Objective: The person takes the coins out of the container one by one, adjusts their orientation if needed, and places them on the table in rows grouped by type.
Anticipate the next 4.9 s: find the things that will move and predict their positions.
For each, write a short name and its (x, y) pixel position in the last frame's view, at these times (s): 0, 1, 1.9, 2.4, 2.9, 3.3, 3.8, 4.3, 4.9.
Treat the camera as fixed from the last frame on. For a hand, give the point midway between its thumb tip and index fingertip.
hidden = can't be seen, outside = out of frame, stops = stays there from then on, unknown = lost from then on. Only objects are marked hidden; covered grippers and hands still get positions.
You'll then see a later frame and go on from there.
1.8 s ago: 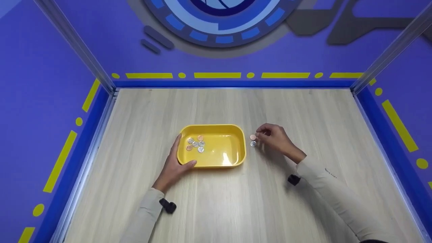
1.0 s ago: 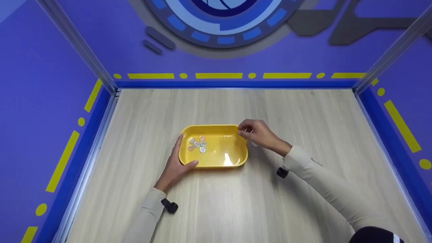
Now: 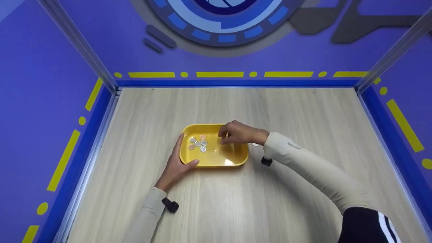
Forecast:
silver coin: (204, 143) (204, 143) (204, 143) (204, 143) (204, 143) (212, 142) (221, 141) (232, 139) (242, 137)
right hand: (223, 142) (207, 146) (207, 146) (207, 146) (210, 148) (212, 147) (220, 140) (236, 142) (244, 140)

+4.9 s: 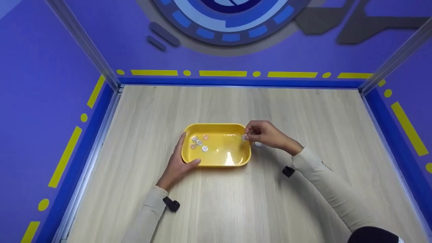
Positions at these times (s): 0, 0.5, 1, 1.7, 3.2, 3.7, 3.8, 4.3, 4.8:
silver coin: (244, 138) (258, 138) (264, 143) stops
right hand: (247, 140) (261, 140) (267, 145) (267, 146) (267, 146) (267, 143) (266, 143) (255, 143) (243, 145)

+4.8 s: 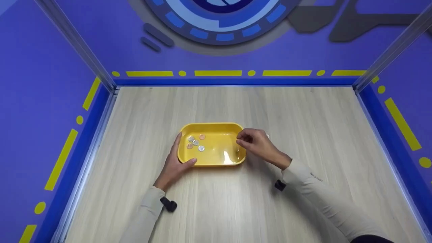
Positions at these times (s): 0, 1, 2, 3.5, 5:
silver coin: (201, 148) (201, 148) (201, 148) (200, 147) (228, 141)
right hand: (239, 144) (221, 144) (210, 152) (204, 151) (230, 143)

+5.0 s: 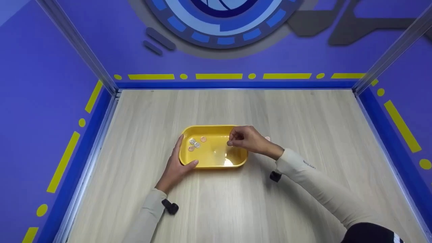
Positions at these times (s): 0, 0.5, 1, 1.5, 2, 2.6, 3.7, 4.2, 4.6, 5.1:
silver coin: (229, 143) (236, 142) (246, 142) (257, 145) (267, 147) (267, 145) (267, 144) hidden hidden hidden
right hand: (231, 145) (238, 144) (249, 144) (260, 147) (270, 149) (271, 146) (270, 146) (266, 140) (257, 138) (245, 142)

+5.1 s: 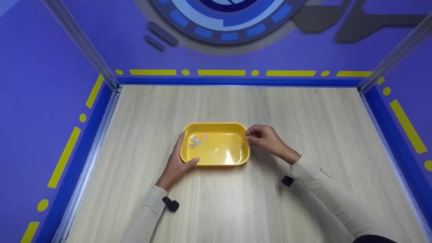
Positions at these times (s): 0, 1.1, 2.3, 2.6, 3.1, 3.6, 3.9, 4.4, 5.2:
right hand: (247, 140) (228, 138) (206, 145) (204, 146) stops

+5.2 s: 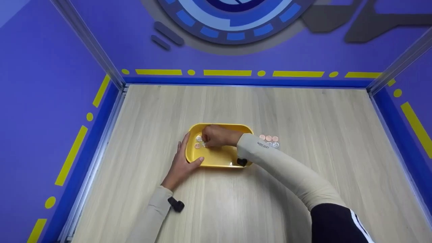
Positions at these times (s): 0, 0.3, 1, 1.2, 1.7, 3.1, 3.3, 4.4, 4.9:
silver coin: (203, 144) (204, 144) hidden hidden hidden (237, 150) (240, 150) (263, 149) (280, 146)
right hand: (208, 147) (209, 148) (209, 146) (214, 148) (221, 155) (239, 153) (242, 153) (265, 152) (282, 148)

